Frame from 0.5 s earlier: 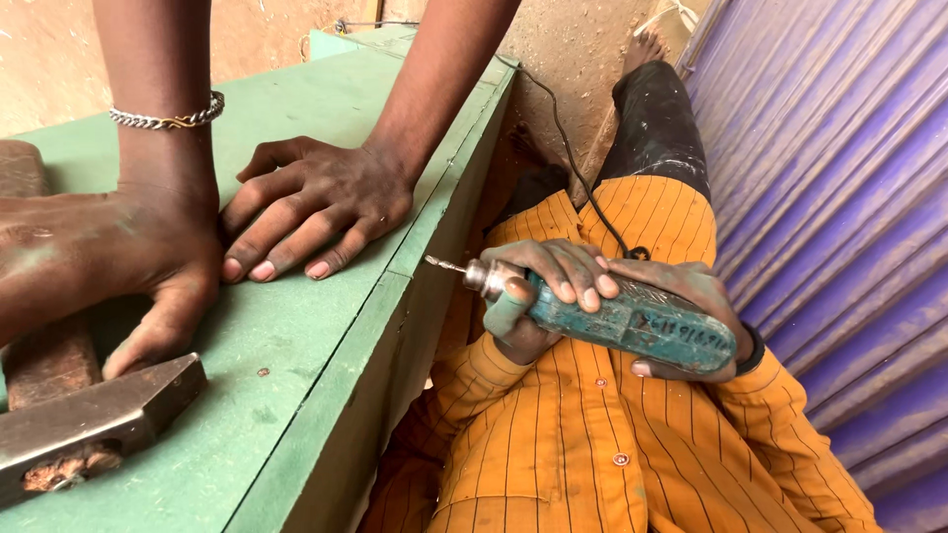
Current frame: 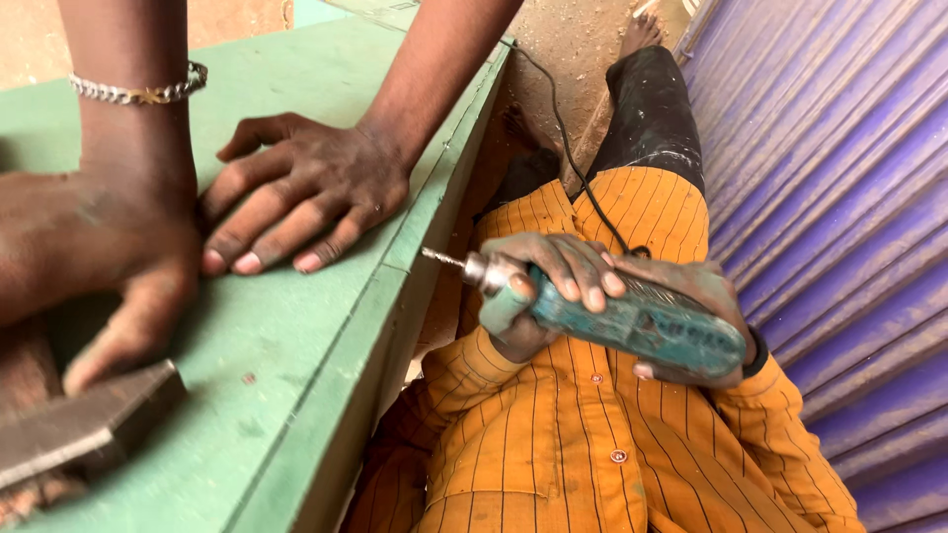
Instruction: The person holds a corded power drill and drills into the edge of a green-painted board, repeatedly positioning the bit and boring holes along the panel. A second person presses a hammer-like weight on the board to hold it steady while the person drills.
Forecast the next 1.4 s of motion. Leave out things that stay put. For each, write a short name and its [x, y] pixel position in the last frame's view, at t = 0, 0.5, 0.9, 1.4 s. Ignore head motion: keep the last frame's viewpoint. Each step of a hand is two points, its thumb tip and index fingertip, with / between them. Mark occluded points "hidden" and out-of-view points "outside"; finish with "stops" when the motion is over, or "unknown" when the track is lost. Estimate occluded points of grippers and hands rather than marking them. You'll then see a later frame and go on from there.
left hand: [523, 289]/[564, 295] [504, 282]/[547, 295] [539, 288]/[564, 282] [283, 230]/[285, 232]
right hand: [631, 370]/[618, 261] [622, 347]/[596, 265] [626, 267]/[647, 296] [673, 274]/[644, 251]

